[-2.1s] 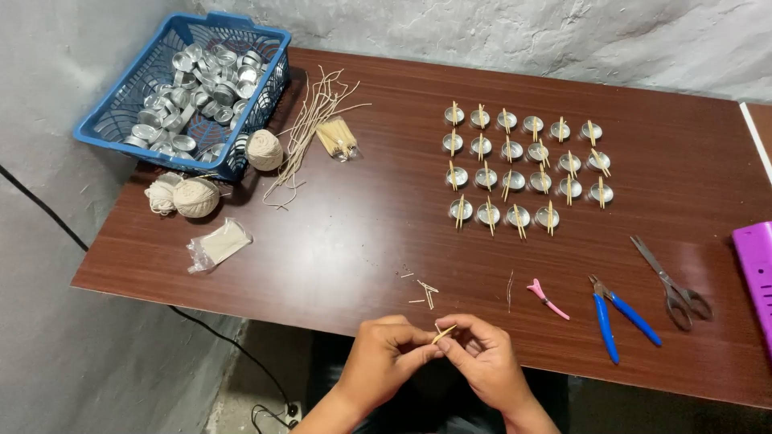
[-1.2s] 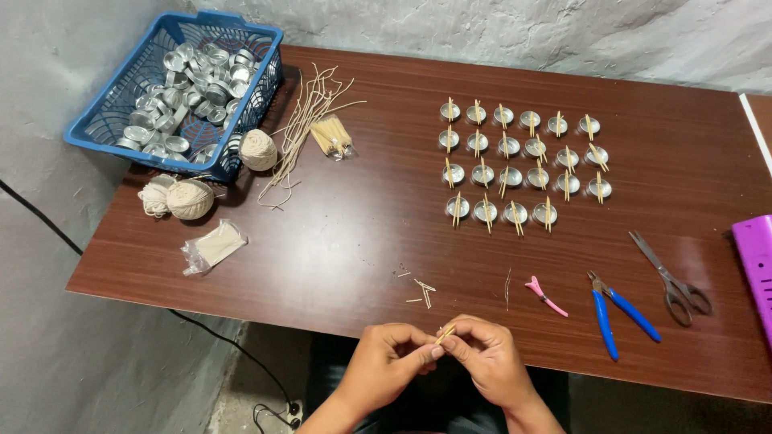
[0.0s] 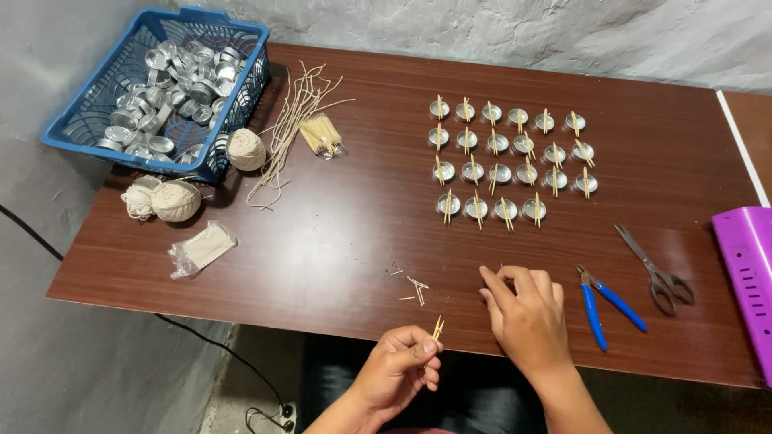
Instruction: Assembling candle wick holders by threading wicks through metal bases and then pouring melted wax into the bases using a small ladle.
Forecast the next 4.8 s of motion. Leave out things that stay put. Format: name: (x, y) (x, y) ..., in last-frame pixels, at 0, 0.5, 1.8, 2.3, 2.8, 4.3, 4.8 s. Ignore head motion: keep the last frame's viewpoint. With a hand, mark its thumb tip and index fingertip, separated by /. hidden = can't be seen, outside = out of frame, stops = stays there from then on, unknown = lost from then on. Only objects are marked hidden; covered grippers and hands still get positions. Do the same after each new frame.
pair of wooden sticks clamping a wick: (437, 333) (431, 329) (443, 344) (442, 341) (442, 341) (418, 310) (436, 327)
left hand: (437, 344)/(438, 350) (433, 340)/(434, 347) (440, 354)/(445, 362) (440, 351)/(442, 361) (443, 354)/(442, 361) (419, 321)/(420, 327) (437, 339)/(432, 348)
right hand: (487, 293)/(482, 272) (490, 301)/(486, 287) (446, 338)/(443, 345) (448, 346)/(444, 320) (448, 349)/(443, 343) (483, 339)/(484, 322) (491, 358)/(490, 360)

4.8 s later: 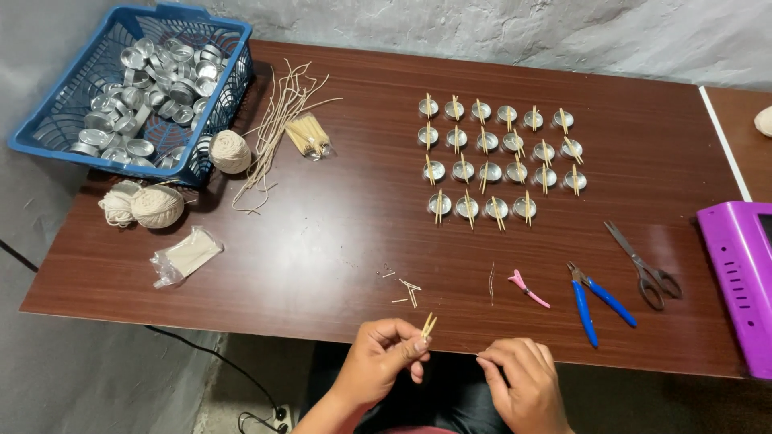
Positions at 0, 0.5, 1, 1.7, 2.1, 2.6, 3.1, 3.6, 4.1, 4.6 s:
pair of wooden sticks clamping a wick: (427, 329) (449, 357) (448, 345) (447, 358) (455, 362) (453, 354) (448, 352) (443, 343) (443, 341) (446, 357)
left hand: (428, 342)/(424, 350) (447, 368)/(443, 370) (443, 356)/(447, 350) (435, 367)/(446, 356) (452, 367)/(450, 365) (446, 357)/(448, 358) (432, 360)/(441, 350) (430, 356)/(436, 343) (436, 349)/(437, 345) (438, 364)/(440, 353)
right hand: (483, 359)/(481, 360) (458, 354)/(452, 356) (457, 352)/(453, 354) (450, 351)/(457, 360) (455, 359)/(460, 368) (455, 363)/(448, 350) (450, 357)/(447, 368) (445, 358)/(448, 348) (450, 344)/(446, 350) (447, 362)/(449, 369)

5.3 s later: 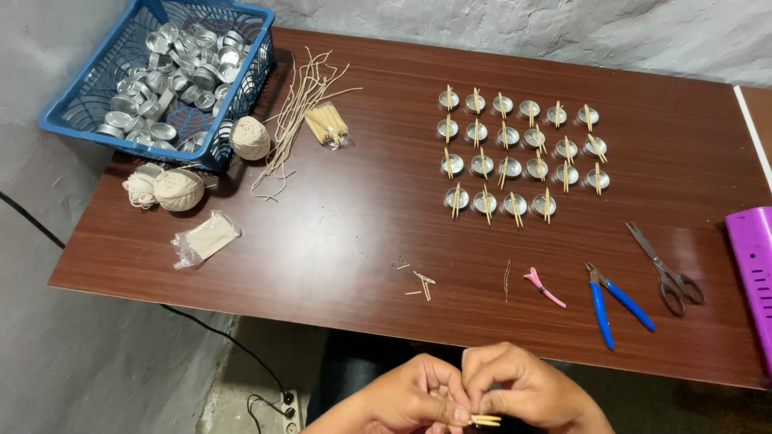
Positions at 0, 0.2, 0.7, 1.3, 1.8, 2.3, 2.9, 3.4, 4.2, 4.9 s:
pair of wooden sticks clamping a wick: (480, 420) (479, 423) (460, 386) (468, 391) (466, 332) (463, 299) (464, 301) (467, 300) (471, 297) (469, 288)
left hand: (470, 418)/(466, 412) (474, 424)/(461, 420) (459, 387)/(449, 386) (460, 391)/(456, 388) (462, 331)/(455, 331) (461, 301)/(454, 299) (464, 307)/(458, 304) (464, 306)/(459, 307) (462, 299)/(460, 297) (454, 297)/(450, 298)
right hand: (470, 408)/(472, 414) (472, 414)/(479, 421) (473, 388)/(463, 385) (498, 401)/(471, 392) (471, 336)/(470, 326) (465, 303)/(464, 288) (468, 301)/(467, 293) (472, 299)/(470, 296) (474, 303)/(475, 281) (479, 286)/(478, 273)

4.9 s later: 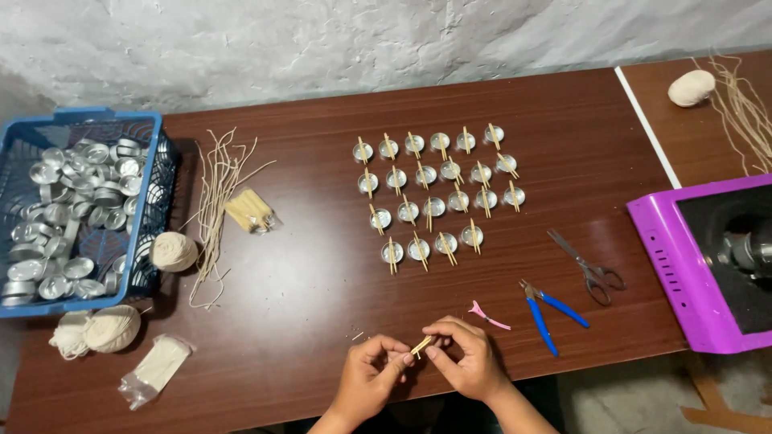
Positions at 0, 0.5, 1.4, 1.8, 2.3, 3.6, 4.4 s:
pair of wooden sticks clamping a wick: (420, 347) (421, 353) (428, 346) (423, 352) (422, 352) (429, 356) (417, 369)
small round metal candle cup: hidden hidden hidden hidden (28, 232) (393, 356) (414, 373)
left hand: (411, 356)/(407, 358) (417, 358)/(414, 358) (48, 264)/(67, 257) (85, 272)/(89, 259) (18, 234)/(16, 222) (394, 374)/(389, 335) (421, 395)/(411, 350)
right hand: (427, 346)/(423, 333) (430, 340)/(432, 349) (441, 336)/(439, 342) (433, 341)/(435, 350) (431, 342)/(435, 350) (440, 338)/(442, 352) (426, 347)/(422, 347)

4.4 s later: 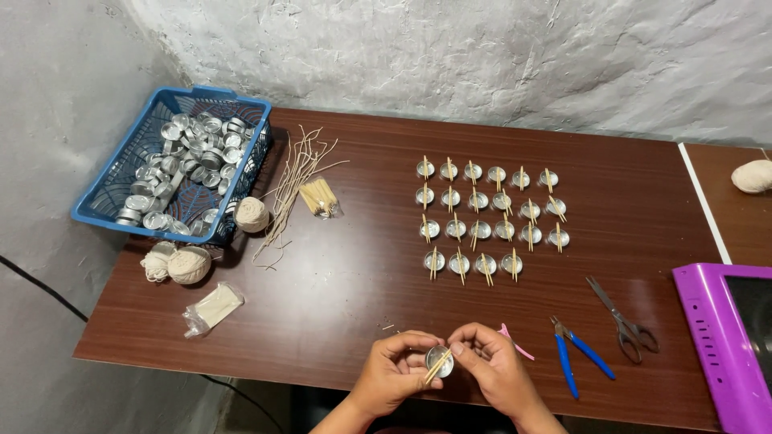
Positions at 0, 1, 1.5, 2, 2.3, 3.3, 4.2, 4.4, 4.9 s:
pair of wooden sticks clamping a wick: (439, 364) (501, 306) (536, 271) (533, 271) (532, 273) (528, 262) (535, 264) stops
small round metal candle cup: (439, 360) (499, 306) (538, 270) (541, 269) (537, 263) stops
left hand: (440, 386)/(437, 345) (436, 365)/(429, 339) (342, 328)/(333, 316) (346, 329)/(336, 317) (346, 330)/(336, 316) (350, 330)/(340, 320) stops
right hand: (451, 347)/(447, 347) (508, 310)/(503, 299) (543, 268)/(538, 264) (547, 266)/(545, 267) (547, 268)/(546, 263) (526, 278)/(527, 292) (538, 279)/(541, 292) stops

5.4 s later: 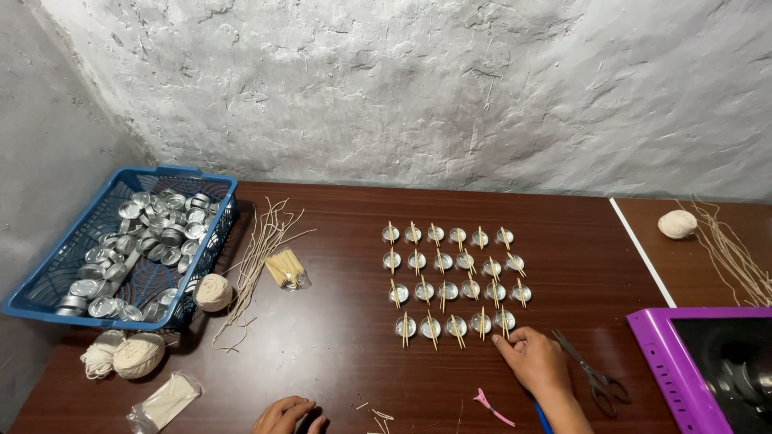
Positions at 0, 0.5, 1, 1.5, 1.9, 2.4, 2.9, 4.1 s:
left hand: (325, 416)/(315, 403) (324, 414)/(314, 403) (322, 415)/(315, 404) (358, 429)/(351, 408) (361, 428)/(356, 409) outside/(387, 424) outside (112, 291)/(102, 284)
right hand: (496, 339)/(510, 350) (499, 336)/(508, 350) (502, 382)/(508, 376) outside stops

